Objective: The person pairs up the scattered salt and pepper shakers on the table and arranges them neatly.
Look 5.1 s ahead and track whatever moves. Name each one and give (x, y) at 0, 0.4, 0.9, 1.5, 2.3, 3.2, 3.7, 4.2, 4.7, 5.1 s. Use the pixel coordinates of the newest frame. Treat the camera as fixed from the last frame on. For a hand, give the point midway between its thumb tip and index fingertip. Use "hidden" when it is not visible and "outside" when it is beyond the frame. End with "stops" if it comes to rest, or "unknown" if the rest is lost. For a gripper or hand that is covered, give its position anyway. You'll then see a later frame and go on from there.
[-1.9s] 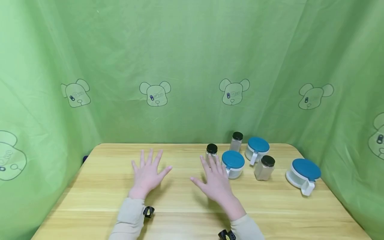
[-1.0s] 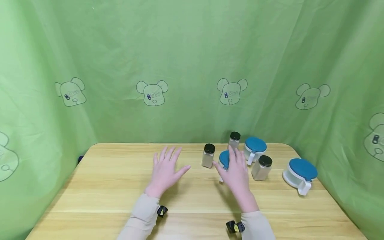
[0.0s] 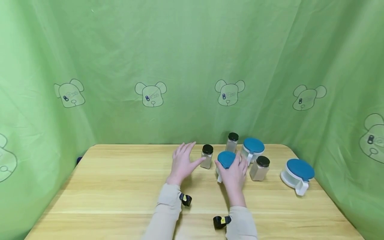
glass shaker with black lid: (206, 156) (206, 156) (206, 156) (207, 156) (207, 156) (207, 156) (202, 154) (197, 154) (193, 154) (189, 154)
white seasoning pot with blue lid: (226, 164) (226, 164) (227, 163) (227, 163) (227, 163) (227, 162) (225, 162) (219, 162) (215, 162) (210, 162)
left hand: (209, 149) (212, 149) (215, 150) (217, 152) (217, 152) (216, 153) (211, 150) (207, 150) (202, 150) (199, 150)
right hand: (237, 155) (235, 157) (238, 158) (238, 159) (238, 159) (238, 158) (235, 157) (229, 156) (225, 156) (220, 156)

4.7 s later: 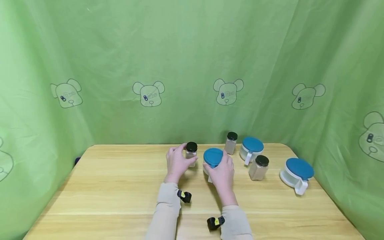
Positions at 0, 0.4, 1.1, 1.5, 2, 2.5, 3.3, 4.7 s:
glass shaker with black lid: (191, 153) (188, 154) (181, 153) (178, 152) (171, 152) (163, 154) (151, 158) (131, 163)
white seasoning pot with blue lid: (214, 161) (209, 162) (203, 162) (200, 162) (198, 162) (192, 164) (179, 168) (159, 168)
left hand: (201, 150) (198, 150) (191, 149) (188, 147) (181, 148) (173, 150) (163, 154) (142, 159)
right hand: (223, 156) (219, 156) (213, 156) (210, 156) (207, 157) (202, 158) (189, 162) (169, 162)

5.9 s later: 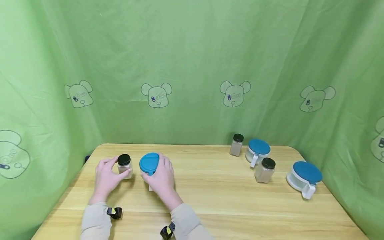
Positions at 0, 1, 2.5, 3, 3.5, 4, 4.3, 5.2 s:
glass shaker with black lid: (125, 166) (116, 167) (114, 171) stops
white seasoning pot with blue lid: (151, 167) (138, 169) (134, 174) stops
left hand: (136, 163) (128, 164) (126, 166) (125, 166) (125, 166) (127, 165) (127, 165) (124, 158)
right hand: (161, 161) (149, 163) (146, 167) (144, 169) (145, 170) (144, 170) (144, 170) (144, 162)

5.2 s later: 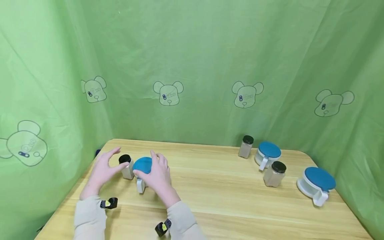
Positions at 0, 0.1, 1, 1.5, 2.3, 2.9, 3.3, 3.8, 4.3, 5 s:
left hand: (135, 154) (135, 153) (149, 152) (162, 156) (185, 167) (194, 173) (198, 175) (208, 173) (218, 167) (230, 158)
right hand: (154, 159) (155, 159) (175, 159) (187, 160) (203, 162) (215, 160) (226, 156) (243, 151) (254, 148) (261, 144)

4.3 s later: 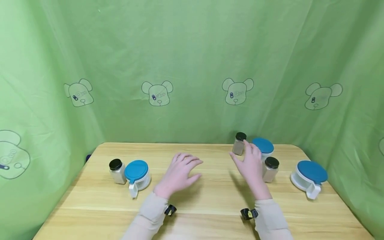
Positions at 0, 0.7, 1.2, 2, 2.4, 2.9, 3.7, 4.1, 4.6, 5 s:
glass shaker with black lid: (239, 143) (239, 143) (239, 143) (239, 143) (239, 143) (239, 143) (239, 143) (238, 143) (237, 145) (231, 144)
left hand: (211, 167) (223, 156) (225, 151) (233, 143) (241, 140) (243, 140) (248, 139) (247, 140) (246, 141) (240, 140)
right hand: (246, 146) (253, 141) (259, 136) (265, 136) (267, 137) (268, 138) (268, 139) (269, 141) stops

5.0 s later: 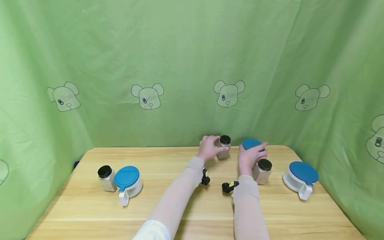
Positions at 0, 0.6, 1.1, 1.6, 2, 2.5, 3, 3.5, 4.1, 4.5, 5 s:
glass shaker with black lid: (224, 147) (215, 147) (210, 146) (207, 149) (205, 152) (202, 154) (197, 158) (194, 161) (192, 165) (188, 166) (183, 169)
white seasoning pot with blue lid: (252, 149) (248, 148) (243, 148) (238, 148) (236, 149) (232, 151) (228, 155) (225, 158) (220, 163) (217, 165) (212, 168)
left hand: (233, 142) (224, 141) (219, 141) (216, 144) (215, 147) (212, 150) (207, 153) (205, 156) (203, 159) (198, 162) (193, 164)
right hand: (264, 143) (260, 145) (254, 144) (250, 143) (248, 144) (245, 144) (242, 147) (238, 149) (233, 153) (230, 155) (225, 157)

